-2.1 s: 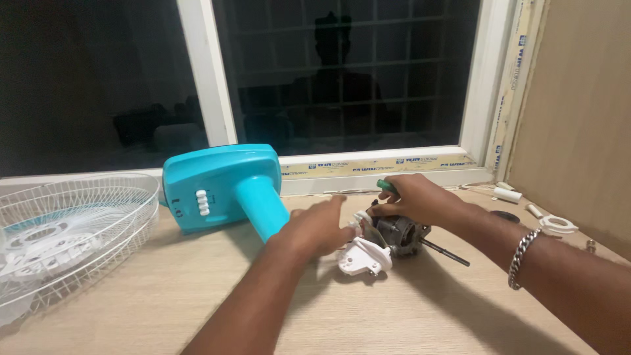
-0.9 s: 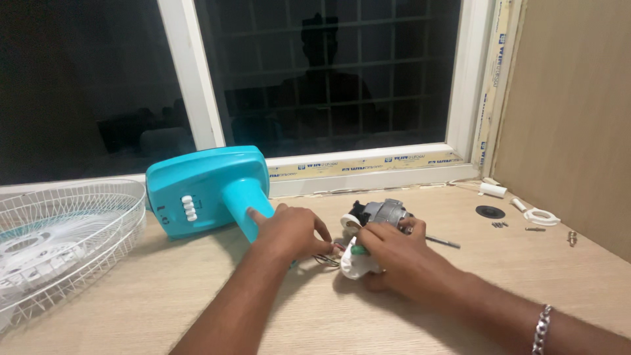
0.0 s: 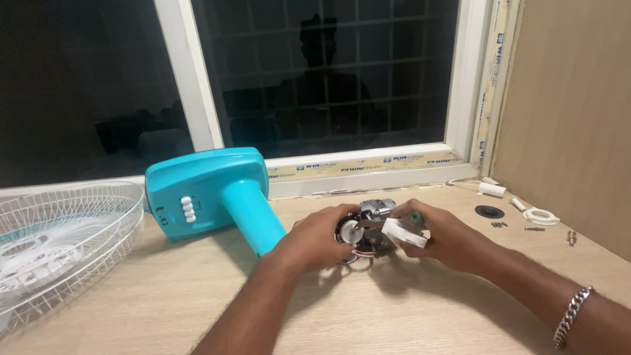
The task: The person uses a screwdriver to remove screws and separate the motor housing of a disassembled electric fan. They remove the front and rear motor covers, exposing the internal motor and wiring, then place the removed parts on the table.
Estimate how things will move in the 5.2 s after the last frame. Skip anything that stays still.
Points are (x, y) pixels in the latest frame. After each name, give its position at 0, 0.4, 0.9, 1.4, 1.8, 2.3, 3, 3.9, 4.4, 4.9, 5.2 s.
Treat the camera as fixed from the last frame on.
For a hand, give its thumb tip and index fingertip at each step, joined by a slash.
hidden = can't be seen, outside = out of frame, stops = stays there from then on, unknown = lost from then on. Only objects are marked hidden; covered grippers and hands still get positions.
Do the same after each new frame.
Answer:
green-handled screwdriver: (416, 218) (419, 217) (423, 211) (449, 199) (456, 191) (390, 230) (387, 238) (386, 234) (388, 231) (384, 232) (379, 231)
left hand: (351, 254)/(356, 207) (355, 246)/(355, 210) (360, 256)/(357, 216) (362, 247)/(357, 215) (365, 243)/(356, 209) (360, 243)/(352, 208) (358, 247)/(358, 212) (352, 243)/(357, 212) (359, 247)/(356, 217) (359, 248)/(356, 218) (360, 255)/(356, 221)
right hand: (399, 248)/(391, 217) (399, 246)/(393, 214) (398, 239)/(396, 211) (418, 236)/(427, 200) (441, 191)/(439, 192) (381, 242)/(381, 224) (377, 250)/(378, 235) (376, 246)/(380, 230) (380, 244)/(382, 224) (379, 246)/(379, 227) (380, 246)/(377, 226)

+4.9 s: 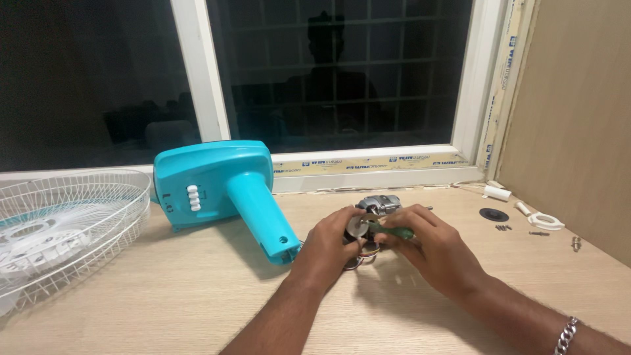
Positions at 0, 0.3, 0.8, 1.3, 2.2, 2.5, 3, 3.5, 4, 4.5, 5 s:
green-handled screwdriver: (390, 231) (386, 230) (381, 221) (385, 207) (371, 192) (368, 192) (376, 187) (372, 190) (376, 190) (373, 191) (369, 186)
metal fan motor: (375, 215) (375, 219) (374, 234) (376, 231) stops
white plastic motor bracket: hidden hidden (393, 243) (394, 232) (397, 210) (395, 213) (393, 219) (398, 207) (398, 205) hidden hidden
right hand: (385, 244)/(385, 226) (385, 245)/(383, 225) (377, 236)/(370, 202) (385, 218)/(375, 182) (363, 204)/(354, 172) (367, 201)/(351, 172) (372, 196)/(365, 158) (368, 203)/(362, 161) (371, 205)/(369, 167) (369, 203)/(369, 180) (369, 194)/(357, 161)

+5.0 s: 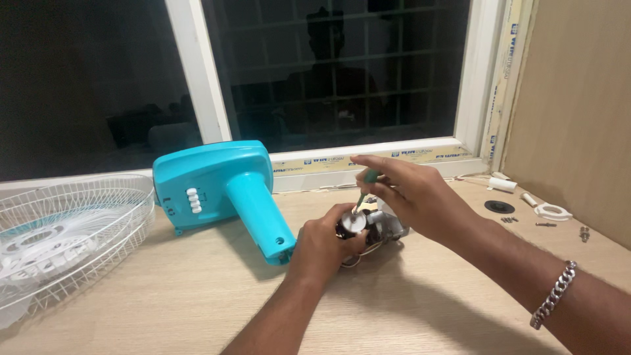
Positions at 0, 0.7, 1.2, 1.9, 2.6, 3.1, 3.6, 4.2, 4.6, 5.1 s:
green-handled screwdriver: (367, 182) (375, 178) (374, 185) (372, 188) (374, 183) (419, 165) (426, 172) (395, 194) (392, 169) (389, 185)
white plastic motor bracket: hidden (393, 194) (399, 192) hidden hidden (397, 200) (406, 216) (391, 220) (395, 206) (394, 213)
left hand: (364, 240)/(354, 210) (371, 226)/(357, 208) (365, 214)/(358, 201) (362, 216)/(357, 205) (361, 212)/(357, 202) (361, 213)/(354, 202) (363, 215)/(358, 206) (360, 210)/(353, 195) (361, 214)/(360, 199) (363, 217)/(361, 202)
right hand: (367, 190)/(353, 158) (373, 185)/(368, 154) (368, 198)/(361, 167) (371, 194)/(356, 173) (375, 190)/(358, 150) (409, 167)/(411, 169) (431, 171)/(416, 180) (387, 205)/(389, 199) (387, 176)/(389, 172) (380, 194)/(394, 180)

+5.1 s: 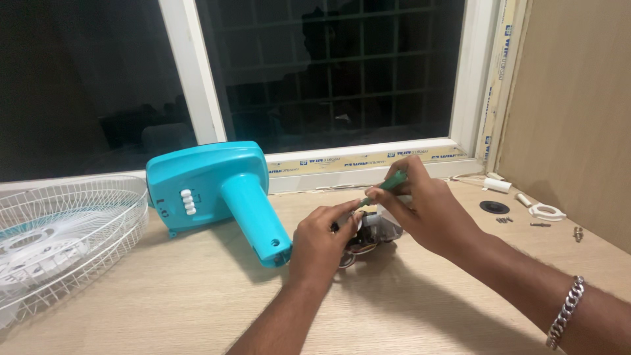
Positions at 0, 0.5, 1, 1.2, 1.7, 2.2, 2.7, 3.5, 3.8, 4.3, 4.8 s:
green-handled screwdriver: (386, 185) (384, 186) (384, 187) (385, 186) (385, 186) (378, 191) (374, 186) (367, 193) stops
right hand: (378, 194)/(391, 180) (373, 197)/(389, 177) (375, 198)/(387, 174) (376, 198)/(388, 175) (376, 196)/(386, 174) (376, 199)/(380, 181) (372, 190)/(373, 166) (367, 194)/(360, 176) (366, 196)/(357, 180) (365, 195)/(351, 179) (365, 200)/(357, 181)

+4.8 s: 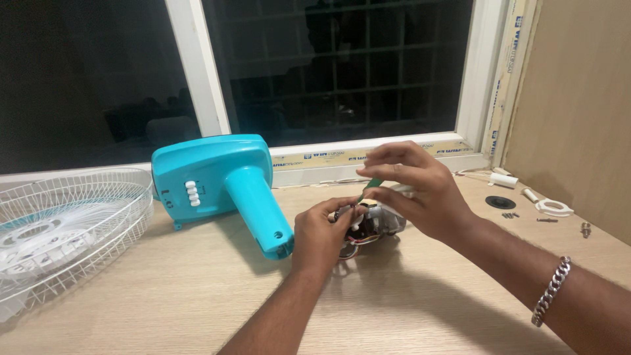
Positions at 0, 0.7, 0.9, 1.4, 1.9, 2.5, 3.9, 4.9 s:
right hand: (370, 193)/(361, 174) (373, 188)/(365, 158) (373, 187)/(365, 170) (372, 191)/(364, 171) (371, 199)/(366, 169) (376, 185)/(372, 163) (387, 192)/(375, 165) (380, 190)/(372, 164)

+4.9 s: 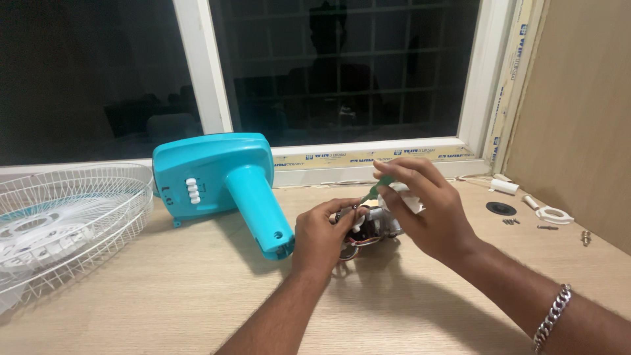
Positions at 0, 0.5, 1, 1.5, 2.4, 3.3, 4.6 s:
green-handled screwdriver: (380, 185) (381, 190) (440, 160) (401, 209) (395, 219) (434, 201) (463, 207)
metal fan motor: (377, 224) (376, 224) (378, 222) (373, 216) (371, 212) (394, 225) (381, 215)
white plastic motor bracket: (404, 199) (404, 203) (400, 202) (404, 220) (402, 233) (398, 260) (398, 260)
left hand: (354, 214)/(360, 203) (355, 216)/(359, 206) (363, 211)/(360, 201) (361, 210)/(362, 198) (356, 218)/(360, 206) (398, 212)/(393, 174) (380, 250)/(383, 235)
right hand: (382, 193)/(375, 166) (381, 202)/(376, 176) (440, 144)/(427, 138) (388, 230)/(389, 212) (381, 236)/(384, 221) (403, 204)/(397, 201) (430, 210)/(425, 206)

